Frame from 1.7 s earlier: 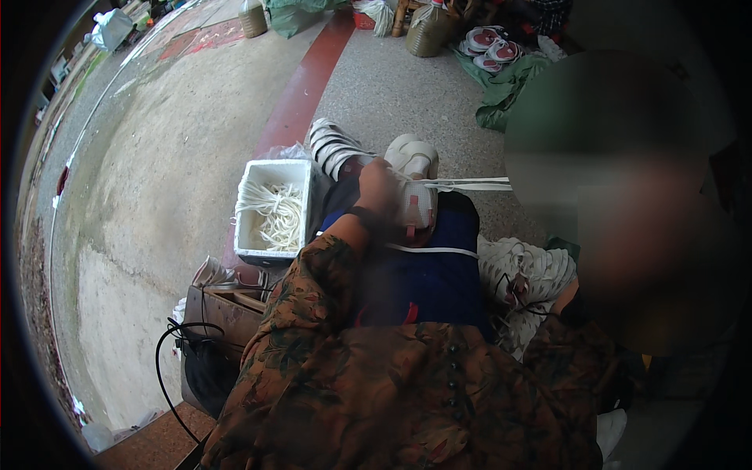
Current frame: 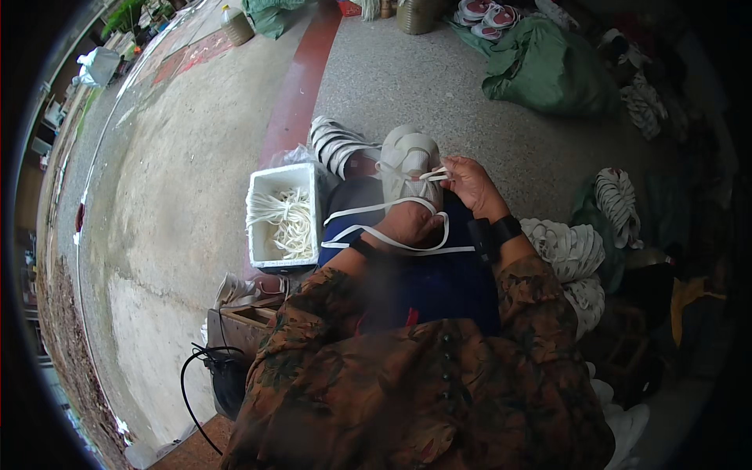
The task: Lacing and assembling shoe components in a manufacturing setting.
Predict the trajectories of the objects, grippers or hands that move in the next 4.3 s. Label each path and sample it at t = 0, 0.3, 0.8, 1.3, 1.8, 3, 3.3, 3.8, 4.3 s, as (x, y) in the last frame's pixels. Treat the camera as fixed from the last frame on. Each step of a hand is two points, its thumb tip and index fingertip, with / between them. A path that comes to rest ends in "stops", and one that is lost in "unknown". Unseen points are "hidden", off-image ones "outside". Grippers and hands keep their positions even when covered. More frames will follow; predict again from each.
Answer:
flat white shoelace: (419, 200) (422, 198) (416, 199) (400, 203) (414, 211) (426, 250) (428, 253) (428, 249) (412, 183)
left hand: (437, 221)/(430, 219) (441, 220)/(432, 220) (438, 221)/(432, 220) (438, 223)/(441, 217) (454, 240)/(442, 245) (451, 315)/(447, 310) (446, 319)/(447, 313) (441, 325)/(445, 315) (248, 199)/(259, 220)
right hand: (443, 160)/(447, 166) (450, 165)/(451, 162) (426, 147)/(430, 152) (388, 168)/(393, 168) (406, 155)/(404, 168) (427, 188)/(423, 184) (436, 199)/(438, 198) (423, 204)/(420, 196) (545, 203)/(537, 217)

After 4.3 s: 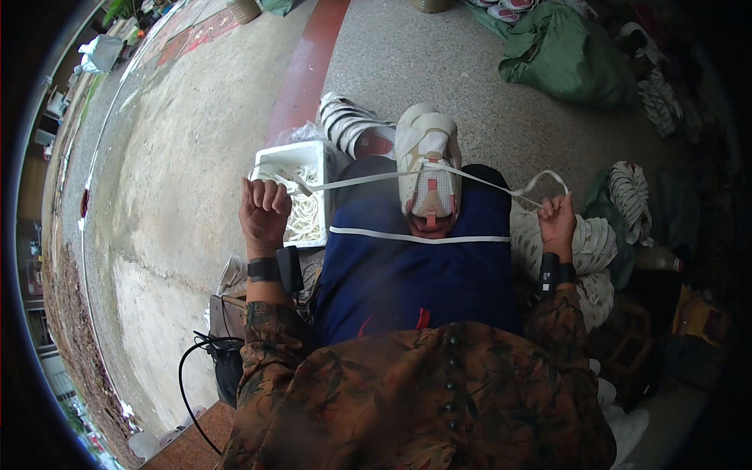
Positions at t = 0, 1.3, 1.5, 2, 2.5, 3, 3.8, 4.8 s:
left hand: (248, 184)/(260, 208) (417, 172)/(405, 149) (414, 172)/(406, 154) (417, 171)/(407, 155) (417, 174)/(409, 162) (382, 170)/(383, 170) (197, 237)/(195, 242) (410, 162)/(413, 167)
right hand: (563, 192)/(554, 206) (458, 163)/(461, 165) (467, 169)/(470, 169) (433, 145)/(436, 146) (450, 172)/(448, 169) (469, 173)/(467, 171) (632, 257)/(634, 258) (451, 159)/(457, 163)

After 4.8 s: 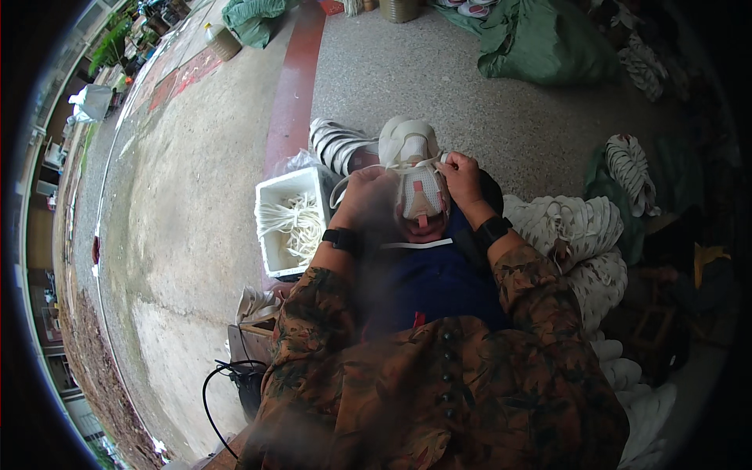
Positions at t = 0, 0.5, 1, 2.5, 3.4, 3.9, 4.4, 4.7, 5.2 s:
flat white shoelace: (418, 166) (417, 163) (420, 166) (424, 161) (442, 161) (420, 179) (423, 179) (418, 180) (413, 173)
left hand: (396, 176)/(400, 180) (397, 172)/(401, 176) (402, 171)/(392, 173) (393, 187)/(394, 183) (432, 187)/(424, 185) (390, 199)/(385, 198) (393, 180)/(390, 185) (222, 239)/(223, 244) (393, 180)/(386, 171)
right hand: (437, 166)/(444, 169) (429, 169)/(441, 171) (436, 176)/(440, 173) (401, 183)/(405, 183) (476, 148)/(474, 161) (456, 178)/(461, 185) (468, 178)/(474, 184) (589, 213)/(590, 219) (432, 174)/(438, 168)

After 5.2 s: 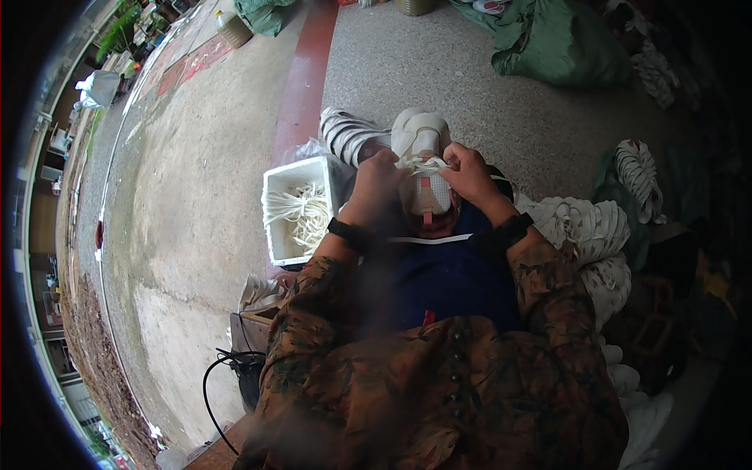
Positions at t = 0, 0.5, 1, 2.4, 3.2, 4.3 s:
left hand: (404, 172)/(397, 163) (413, 165)/(413, 172) (405, 168)/(404, 164) (396, 168)/(391, 168) (410, 193)/(408, 191) (409, 175)/(405, 173)
right hand: (444, 168)/(450, 162) (441, 161)/(439, 162) (449, 159)/(453, 161) (462, 170)/(466, 164) (446, 175)/(443, 167) (441, 168)/(443, 170)

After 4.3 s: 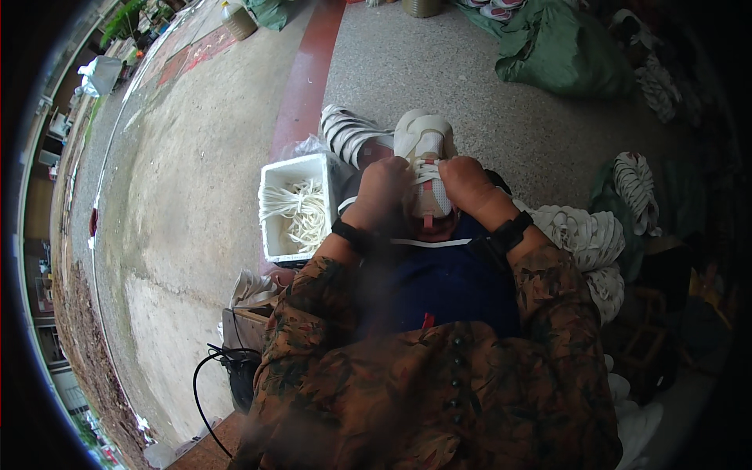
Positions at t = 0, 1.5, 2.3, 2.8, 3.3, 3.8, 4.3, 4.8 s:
left hand: (412, 176)/(408, 174) (424, 179)/(413, 170) (425, 181)/(412, 161) (424, 183)/(410, 158) (419, 179)/(407, 163) (410, 169)/(406, 164) (424, 165)/(424, 154) (412, 132)/(412, 124)
right hand: (444, 172)/(446, 173) (449, 174)/(453, 174) (433, 150)/(431, 146) (444, 171)/(448, 173) (441, 162)/(449, 163) (440, 159)/(441, 156) (436, 182)/(438, 174) (435, 182)/(440, 174)

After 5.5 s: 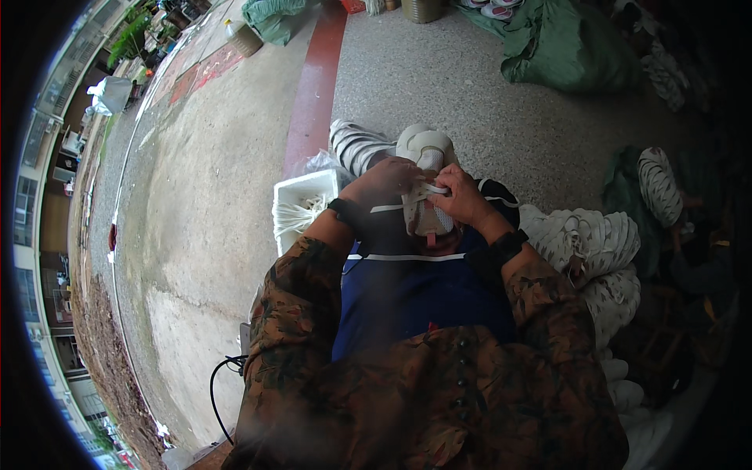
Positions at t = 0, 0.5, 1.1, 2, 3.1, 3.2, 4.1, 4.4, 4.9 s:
right hand: (431, 200)/(440, 193) (432, 198)/(440, 192) (431, 199)/(437, 189) (426, 185)/(432, 185) (446, 203)/(448, 202) (447, 203)/(447, 201) (460, 169)/(455, 164) (445, 191)/(446, 193) (441, 188)/(452, 191)

